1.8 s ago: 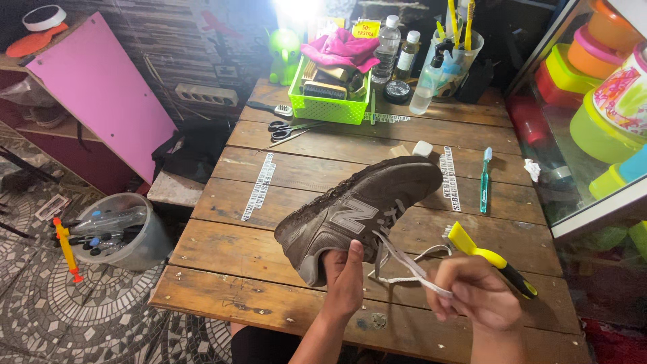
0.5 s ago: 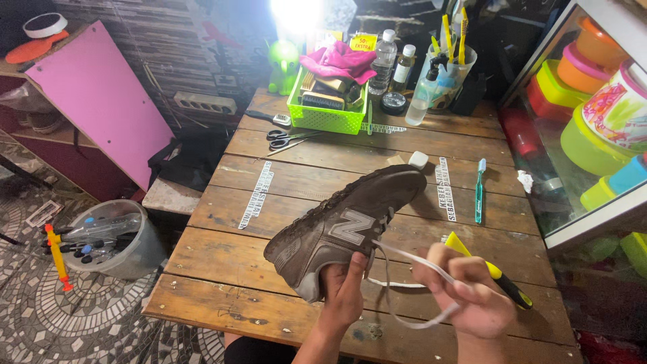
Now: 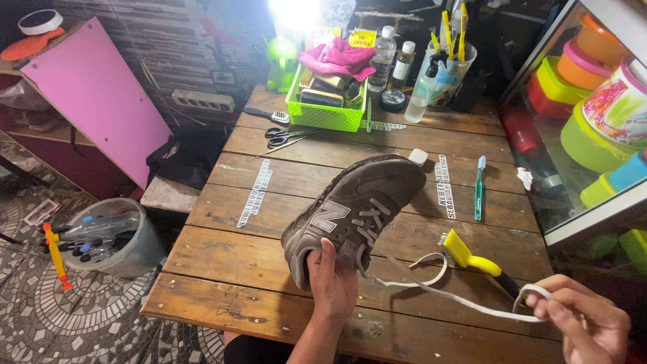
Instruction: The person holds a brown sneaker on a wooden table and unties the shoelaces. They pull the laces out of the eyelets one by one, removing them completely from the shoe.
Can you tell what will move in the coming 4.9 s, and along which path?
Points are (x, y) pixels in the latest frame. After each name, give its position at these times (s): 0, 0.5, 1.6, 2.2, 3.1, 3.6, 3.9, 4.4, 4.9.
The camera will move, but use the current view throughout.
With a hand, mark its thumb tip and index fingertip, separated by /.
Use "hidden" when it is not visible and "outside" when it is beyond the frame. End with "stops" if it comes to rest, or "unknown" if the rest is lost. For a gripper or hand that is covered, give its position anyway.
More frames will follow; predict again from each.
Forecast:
brown sneaker: (350, 210) (356, 222) (365, 234) (366, 232) (359, 224) (360, 225) (372, 211) (374, 189) (395, 191)
white shoelace: (445, 293) (390, 249) (404, 269) (401, 277) (396, 271) (411, 276) (424, 267) (430, 267) (413, 265)
left hand: (323, 246)/(339, 229) (353, 257)/(366, 242) (388, 272)/(391, 250) (383, 267)/(389, 255) (368, 259)/(372, 245) (368, 256)/(375, 244) (353, 246)/(355, 227) (347, 222)/(353, 205) (357, 215)/(365, 195)
right hand: (552, 309)/(539, 321) (387, 258)/(392, 253) (399, 275)/(404, 272) (404, 288)/(411, 298) (410, 295)/(404, 303) (420, 299)/(427, 308) (475, 323)/(472, 327) (460, 318)/(471, 320) (448, 280)/(450, 243)

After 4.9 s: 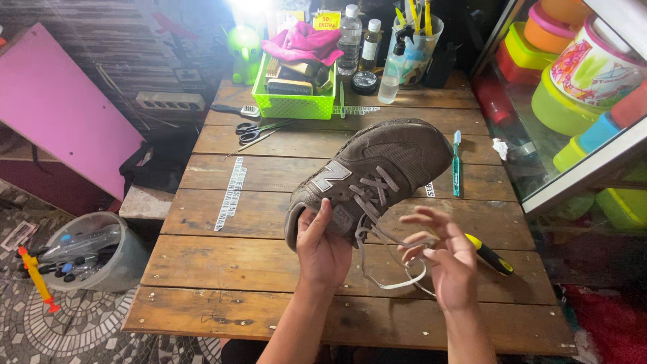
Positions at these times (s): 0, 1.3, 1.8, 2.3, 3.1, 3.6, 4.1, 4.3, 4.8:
brown sneaker: (364, 176) (353, 179) (343, 192) (361, 185) (358, 189) (354, 186) (350, 187) (371, 188) (368, 185)
white shoelace: (392, 248) (387, 276) (362, 263) (365, 244) (373, 261) (371, 263) (370, 259) (380, 264) (387, 251)
left hand: (327, 205)/(334, 183) (315, 212)/(321, 191) (318, 226)/(319, 203) (336, 218)/(339, 195) (339, 217)/(342, 199) (329, 215)/(333, 198) (325, 218)/(328, 202) (349, 216)/(353, 199) (339, 218)/(340, 199)
right hand: (427, 259)/(427, 222) (455, 266)/(454, 255) (360, 229)/(364, 225) (377, 222)/(376, 225) (387, 224)/(384, 228) (377, 223)/(379, 226) (375, 225)/(377, 226) (393, 231)/(396, 230) (392, 225)/(394, 224)

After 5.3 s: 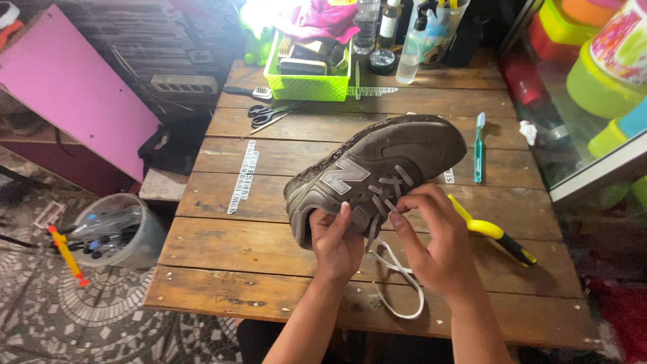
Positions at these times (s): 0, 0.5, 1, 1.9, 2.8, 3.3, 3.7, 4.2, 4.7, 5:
brown sneaker: (372, 172) (374, 167) (371, 169) (360, 174) (345, 173) (370, 177) (343, 174) (364, 186) (364, 194) (363, 192)
white shoelace: (384, 253) (401, 252) (399, 253) (395, 208) (421, 203) (397, 224) (402, 264) (384, 255) (388, 258) (383, 254)
left hand: (345, 205)/(348, 186) (342, 211)/(344, 193) (343, 214)/(342, 194) (340, 212)/(339, 194) (323, 210)/(320, 194) (337, 215)/(342, 194) (321, 209)/(321, 188) (362, 221)/(365, 200) (382, 227)/(386, 216) (372, 221)/(378, 215)
right hand: (395, 218)/(397, 221) (415, 216)/(408, 234) (466, 217)/(449, 222) (456, 244)/(464, 215) (552, 216)/(556, 228) (422, 228)/(416, 224) (472, 239)/(467, 251) (387, 210)/(390, 204) (402, 218)/(405, 217) (406, 219)/(407, 220)

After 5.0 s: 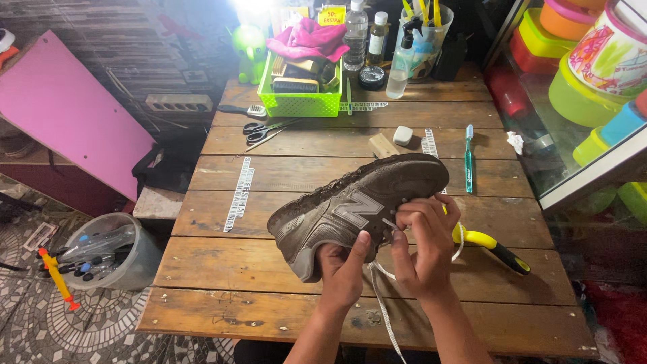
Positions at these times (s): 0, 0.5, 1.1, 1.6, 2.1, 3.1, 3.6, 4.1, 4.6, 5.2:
white shoelace: (376, 269) (376, 269) (378, 267) (373, 255) (383, 234) (368, 261) (364, 254) (376, 258) (371, 265) (373, 264)
left hand: (365, 236)/(371, 230) (365, 237)/(372, 227) (365, 234)/(374, 235) (340, 222)/(348, 214) (338, 227)/(343, 217) (350, 232)/(355, 218) (343, 233)/(348, 228) (360, 240)/(366, 229) (348, 236)/(355, 234) (358, 238)/(366, 231)
right hand: (398, 234)/(399, 235) (390, 236)/(391, 236) (396, 237)/(390, 249) (404, 251)/(392, 252) (428, 264)/(424, 279) (379, 229)/(384, 228) (376, 266)/(382, 275) (387, 258)/(396, 252) (366, 302)/(381, 315) (376, 241)/(384, 242)

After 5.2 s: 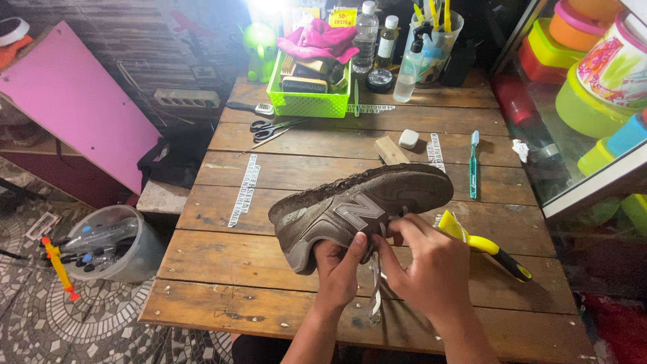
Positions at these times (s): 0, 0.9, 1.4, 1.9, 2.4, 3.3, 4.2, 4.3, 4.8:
brown sneaker: (360, 209) (359, 208) (349, 205) (356, 201) (359, 201) (354, 224) (362, 201) (360, 201) (346, 202)
white shoelace: (377, 263) (379, 268) (383, 272) (389, 276) (370, 247) (387, 281) (370, 252) (370, 254) (393, 280)
left hand: (362, 237)/(371, 231) (353, 233)/(357, 237) (345, 229)/(355, 230) (328, 226)/(336, 217) (331, 226)/(343, 214) (380, 257)/(385, 236) (330, 227)/(342, 216) (329, 226)/(340, 217) (319, 228)/(329, 216)
right hand: (381, 241)/(389, 242) (389, 243)/(400, 238) (408, 221)/(403, 237) (415, 247)/(418, 252) (378, 242)/(381, 244) (400, 257)/(376, 196) (378, 229)/(377, 227) (380, 231)/(378, 228) (490, 267)/(504, 240)

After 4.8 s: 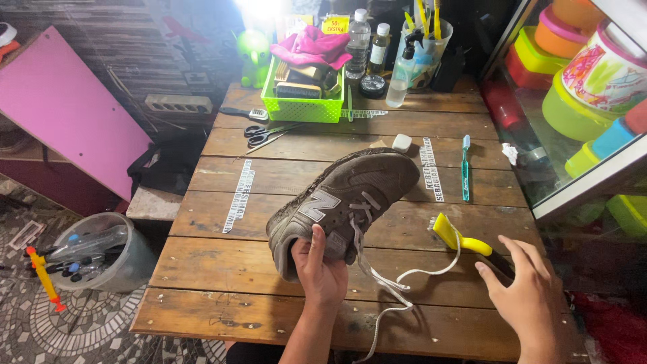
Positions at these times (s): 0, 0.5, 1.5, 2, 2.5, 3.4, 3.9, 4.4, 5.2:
white shoelace: (389, 281) (385, 247) (381, 246) (381, 244) (383, 244) (378, 245) (359, 240) (358, 239) (362, 248)
yellow and black brush: (476, 246) (599, 273) hidden hidden (579, 295) (500, 240) (496, 246) stops
right hand: (483, 267)/(496, 239) (622, 249)/(609, 235) unknown

